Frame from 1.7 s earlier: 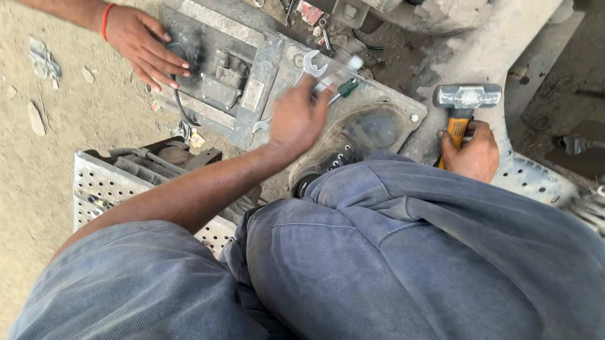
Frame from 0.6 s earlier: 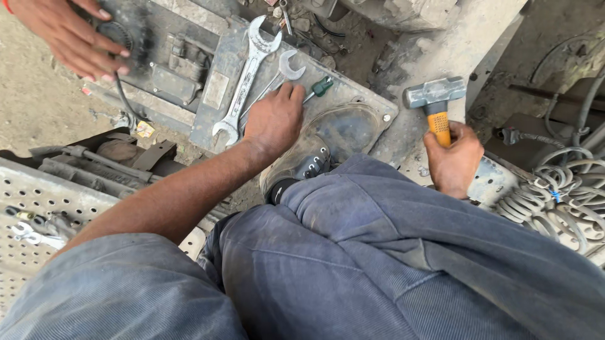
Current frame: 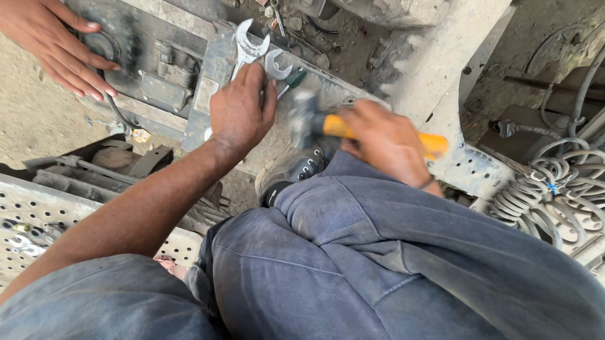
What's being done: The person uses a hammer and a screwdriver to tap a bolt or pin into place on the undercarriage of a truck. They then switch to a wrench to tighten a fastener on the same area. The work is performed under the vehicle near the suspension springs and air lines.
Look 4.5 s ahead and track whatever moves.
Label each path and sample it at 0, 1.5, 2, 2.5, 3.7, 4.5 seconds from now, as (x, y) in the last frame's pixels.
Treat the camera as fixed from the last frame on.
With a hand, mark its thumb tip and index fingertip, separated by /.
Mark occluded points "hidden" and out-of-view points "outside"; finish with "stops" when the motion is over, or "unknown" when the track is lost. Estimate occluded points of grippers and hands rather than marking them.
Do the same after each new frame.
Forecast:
small sledgehammer with yellow handle: (333, 125) (322, 95) stops
left hand: (273, 82)/(260, 81) (268, 63)/(247, 74) (301, 78)/(283, 81) (315, 73)/(290, 78) (296, 43)/(271, 54) (270, 26)/(244, 36)
right hand: (348, 144)/(343, 116) (515, 153)/(521, 152) unknown

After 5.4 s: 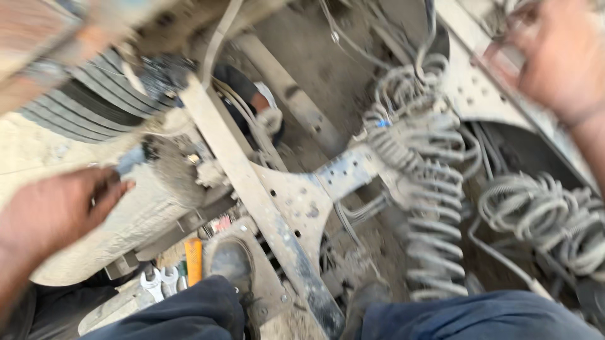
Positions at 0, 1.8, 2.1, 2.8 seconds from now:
right hand: (477, 73)/(505, 52) (474, 4)/(472, 18) (462, 6)/(459, 13) (472, 5)/(475, 13)

